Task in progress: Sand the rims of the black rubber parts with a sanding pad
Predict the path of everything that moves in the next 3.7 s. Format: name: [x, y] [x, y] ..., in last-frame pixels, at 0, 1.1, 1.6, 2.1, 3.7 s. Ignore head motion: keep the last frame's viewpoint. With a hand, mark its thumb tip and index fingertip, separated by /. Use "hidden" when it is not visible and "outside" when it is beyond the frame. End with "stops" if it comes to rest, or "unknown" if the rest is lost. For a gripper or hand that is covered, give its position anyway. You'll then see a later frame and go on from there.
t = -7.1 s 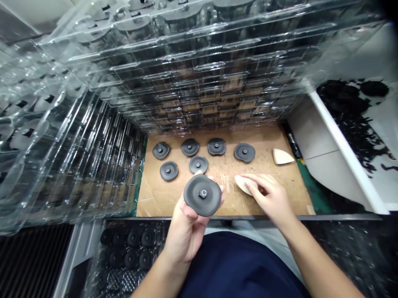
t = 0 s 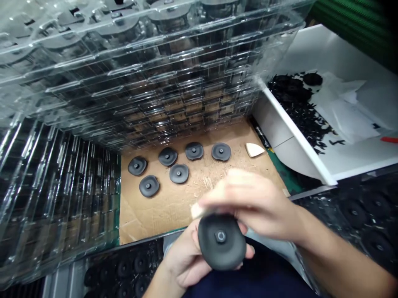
black rubber disc: hidden [188, 210] [200, 225] [208, 228] [189, 215]
cream wedge-shaped sanding pad: [202, 209] [172, 210] [208, 203] [204, 198] [224, 235]
right hand: [223, 210]/[203, 215] [188, 224]/[167, 211] [227, 217]/[204, 213] [219, 201]/[197, 204] [223, 225]/[208, 224]

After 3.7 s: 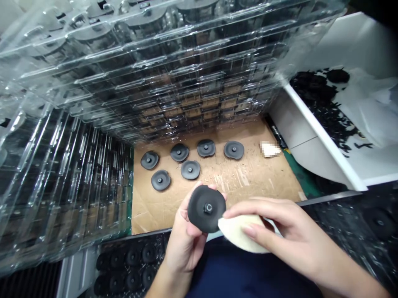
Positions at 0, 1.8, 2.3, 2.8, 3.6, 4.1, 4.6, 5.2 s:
black rubber disc: [207, 209] [220, 229] hidden hidden [212, 213] [224, 223] [216, 223] [210, 215]
cream wedge-shaped sanding pad: [243, 232] [232, 200] [224, 210] [204, 214] [212, 222] [236, 243] [241, 184] [237, 202]
left hand: [207, 222]/[202, 186] [198, 227]/[224, 204] unknown
right hand: [243, 222]/[228, 219] [239, 197]/[228, 192] [233, 227]/[208, 227] [234, 213]/[206, 221] [212, 222]/[192, 219] [254, 246]/[234, 259] [239, 180]/[230, 173] [236, 199]/[230, 194]

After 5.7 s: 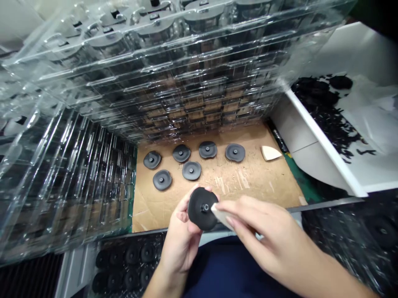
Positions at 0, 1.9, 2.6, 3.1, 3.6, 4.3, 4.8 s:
black rubber disc: [204, 208] hidden [218, 223] [212, 220] [206, 217] [203, 205] [213, 217]
cream wedge-shaped sanding pad: [223, 215] [205, 218] [232, 199] [200, 213] [220, 186] [202, 225] [234, 235]
right hand: [228, 211]/[212, 203] [219, 222]/[200, 229] [239, 197]/[228, 193] [222, 215]/[202, 209] [230, 188]/[210, 184] [210, 227]/[188, 220] [242, 228]/[222, 232]

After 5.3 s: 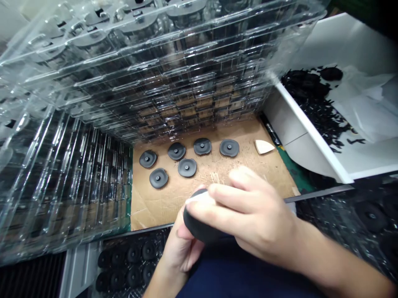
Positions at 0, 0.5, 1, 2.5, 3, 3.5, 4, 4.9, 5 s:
black rubber disc: [201, 218] [202, 222] [192, 225] [182, 220] [197, 219] [200, 235] [206, 271] outside outside
cream wedge-shaped sanding pad: [200, 199] [227, 185] [225, 186] [237, 178] [234, 175] stops
left hand: [201, 212]/[205, 188] [180, 219]/[210, 200] [165, 225]/[199, 194] [161, 240]/[182, 193] [208, 249]/[164, 192] [221, 258]/[158, 209] outside/[180, 204] outside/[101, 293] unknown
right hand: [209, 209]/[193, 211] [233, 183]/[224, 178] [227, 191]/[220, 183] [234, 179]/[229, 173] [233, 193]/[223, 187] [227, 224]/[218, 216] [215, 288]/[203, 267] unknown

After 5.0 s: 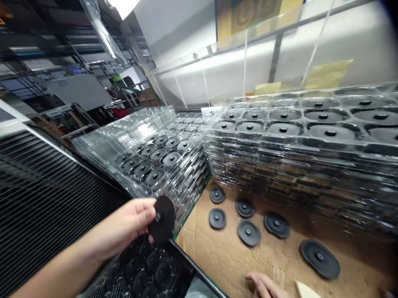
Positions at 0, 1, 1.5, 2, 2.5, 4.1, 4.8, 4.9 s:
cream wedge-shaped sanding pad: [311, 292] [311, 292] [311, 292] [311, 292] [311, 292] [266, 274] [276, 283] [255, 296]

